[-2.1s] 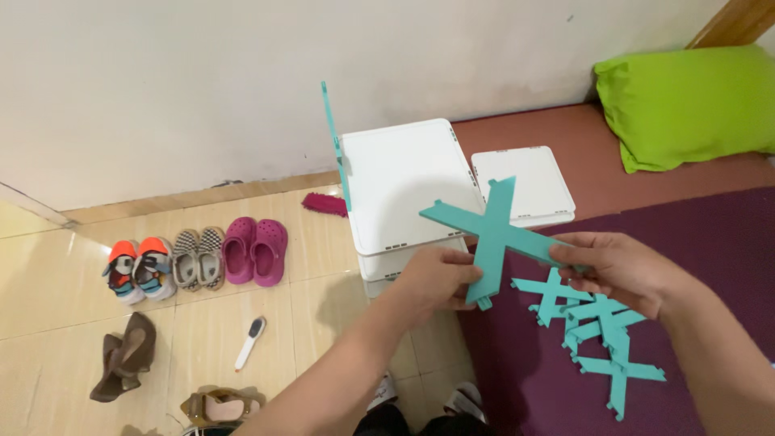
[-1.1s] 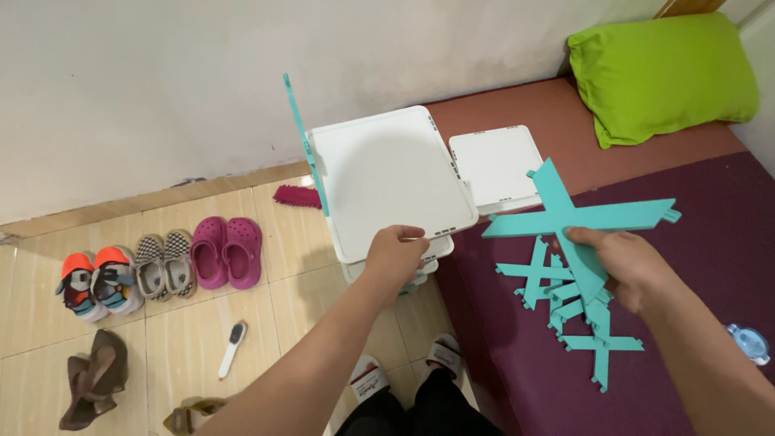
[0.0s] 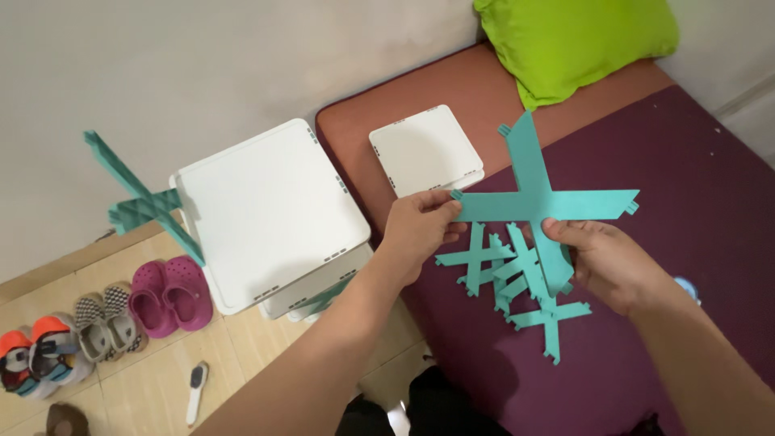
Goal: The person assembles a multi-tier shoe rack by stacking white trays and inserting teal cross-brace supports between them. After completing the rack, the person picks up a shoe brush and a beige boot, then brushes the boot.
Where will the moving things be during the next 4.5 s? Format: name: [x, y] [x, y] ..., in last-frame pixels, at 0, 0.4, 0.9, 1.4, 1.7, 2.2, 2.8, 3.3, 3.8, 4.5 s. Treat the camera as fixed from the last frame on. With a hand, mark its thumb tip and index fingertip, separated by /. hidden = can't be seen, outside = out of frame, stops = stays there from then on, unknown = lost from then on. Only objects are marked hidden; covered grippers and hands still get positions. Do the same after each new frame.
teal cross brace: [536, 205] [558, 178] [583, 179] [640, 163] [684, 130] [631, 170] [564, 249] [512, 221] stops
teal cross brace: [526, 260] [526, 260] [526, 260] [526, 260] [526, 260] [526, 260] [526, 260] [526, 260] [543, 258] [638, 178]
left hand: [456, 204]/[459, 200] [482, 180]/[487, 177] [508, 177]/[512, 174] [581, 142]/[574, 119] [644, 112]/[641, 76] [558, 157]/[550, 145] [487, 241]/[490, 236] [465, 263]/[469, 259] [466, 269]/[470, 266] [504, 207]/[508, 206]
right hand: [546, 219]/[530, 234] [572, 189]/[555, 208] [597, 189]/[580, 205] [643, 180]/[620, 188] [679, 150]/[661, 148] [626, 199]/[615, 198] [566, 269]/[559, 262] [524, 257]/[525, 256] [541, 292]/[552, 299] [647, 226]/[644, 229]

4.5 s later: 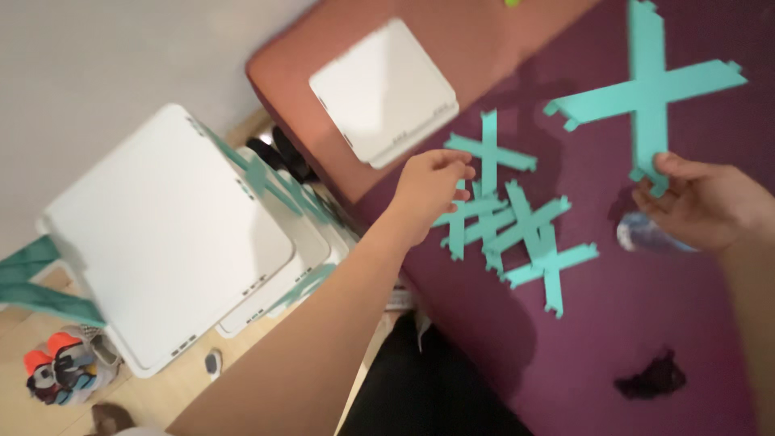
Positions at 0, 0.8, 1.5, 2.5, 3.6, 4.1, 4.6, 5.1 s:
white and teal shoe rack: [170, 242] [170, 242] [170, 226] [130, 279] [73, 308] [105, 294] [111, 282] [93, 282]
teal cross brace: [649, 91] [108, 234] [179, 377] [34, 379] [81, 340] [117, 308] [145, 290] [143, 287]
left hand: [459, 166]/[469, 160] [224, 264]/[238, 247] [228, 280]/[239, 272] [111, 371]/[106, 357] [160, 376]/[160, 363] [196, 324]/[197, 319] [210, 321]/[202, 307] [167, 340]/[165, 311]
right hand: [665, 155]/[660, 161] [221, 205]/[265, 156] [306, 286]/[332, 229] [163, 312]/[176, 259] [159, 307]/[187, 249] [167, 299]/[183, 237] [194, 293]/[197, 244] [206, 258]/[195, 249]

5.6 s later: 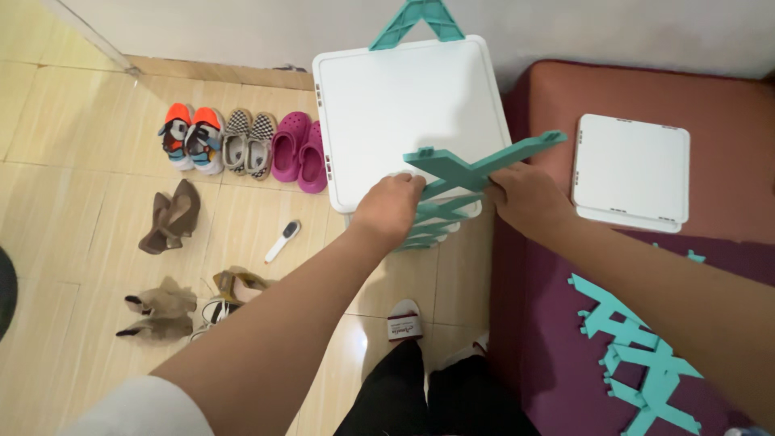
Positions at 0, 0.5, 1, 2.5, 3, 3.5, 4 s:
white and teal shoe rack: [409, 127] [406, 125] [372, 132] [440, 226] stops
teal cross brace: [466, 174] [467, 179] [439, 167] [580, 114] stops
teal cross brace: [605, 305] [605, 305] [605, 305] [605, 305] [605, 305] [605, 305] [621, 298]
left hand: [408, 197]/[414, 195] [405, 201]/[415, 195] [317, 192]/[322, 210] [595, 287]/[578, 293] [638, 297]/[623, 299] [587, 307]/[577, 301] [598, 312]/[593, 304]
right hand: [489, 186]/[493, 184] [486, 192]/[489, 186] [440, 218]/[475, 174] [629, 396]/[626, 382] [670, 402]/[664, 392] [628, 358]/[622, 353] [612, 354]/[607, 348]

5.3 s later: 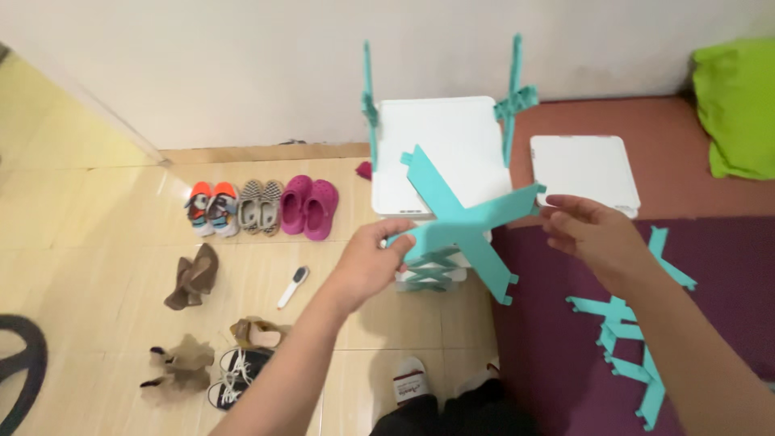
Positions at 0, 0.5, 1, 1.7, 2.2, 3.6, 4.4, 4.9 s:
teal cross brace: [460, 225] [429, 217] [420, 192] [460, 188] [447, 195] [450, 202] stops
left hand: [409, 241]/[415, 231] [377, 234]/[385, 222] [377, 176]/[386, 165] [394, 178]/[396, 156] [394, 216]/[400, 204] [410, 222]/[413, 217] [411, 223]/[413, 218] [393, 213]/[399, 234]
right hand: [553, 215]/[546, 198] [532, 173]/[518, 169] [526, 168]/[528, 138] [486, 191]/[491, 184] [473, 198]/[478, 190] [483, 224]/[482, 216] [482, 224]/[483, 219] [490, 217]/[494, 221]

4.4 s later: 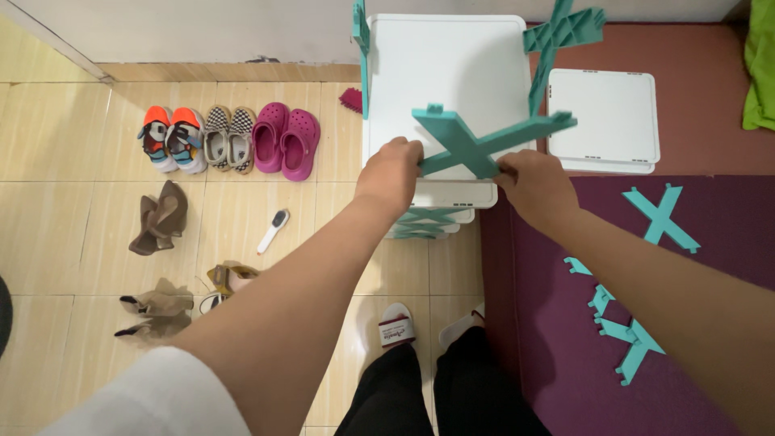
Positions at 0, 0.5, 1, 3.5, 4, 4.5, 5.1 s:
white and teal shoe rack: [446, 111] [444, 117] [444, 122] [409, 212] [420, 228] [444, 205] [443, 210]
teal cross brace: [470, 150] [463, 149] [463, 146] hidden [454, 172] [473, 140] [473, 134]
left hand: [412, 171]/[415, 164] [389, 156]/[393, 179] [407, 153]/[412, 166] [411, 163]/[398, 152] [422, 185]/[407, 174] [479, 183]/[483, 166] [487, 187]/[489, 181]
right hand: [498, 177]/[499, 171] [509, 169]/[510, 173] [498, 166]/[487, 166] [461, 166]/[474, 155] [461, 188]/[485, 180] [502, 159]/[499, 143] [500, 160]/[500, 148]

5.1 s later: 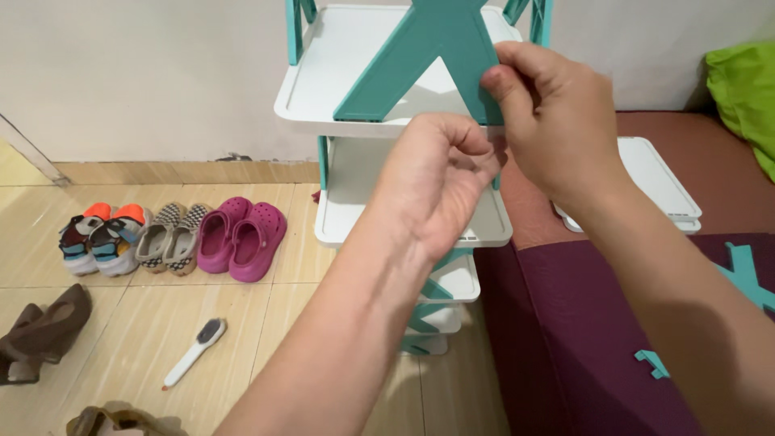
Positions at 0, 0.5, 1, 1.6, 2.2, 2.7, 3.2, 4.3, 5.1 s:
white and teal shoe rack: [406, 176] [392, 174] [415, 173] [409, 186] [413, 178] [418, 187] [414, 188] [389, 183] [389, 183]
teal cross brace: [442, 27] [416, 18] outside [395, 17] [453, 48] [446, 63] [441, 72] [338, 79] hidden
left hand: [481, 132]/[483, 127] [490, 131]/[486, 120] [463, 79]/[459, 81] [462, 84]/[462, 85] [337, 86]/[367, 128] [366, 100]/[398, 122] [368, 102]/[401, 125] [458, 243]/[466, 273] [543, 317]/[529, 352]
right hand: [495, 72]/[490, 58] [582, 87]/[535, 119] [529, 91]/[497, 111] [522, 92]/[497, 108] [548, 36]/[544, 50] [452, 19]/[468, 45] [444, 24]/[458, 42] [574, 273]/[567, 255] [701, 435]/outside

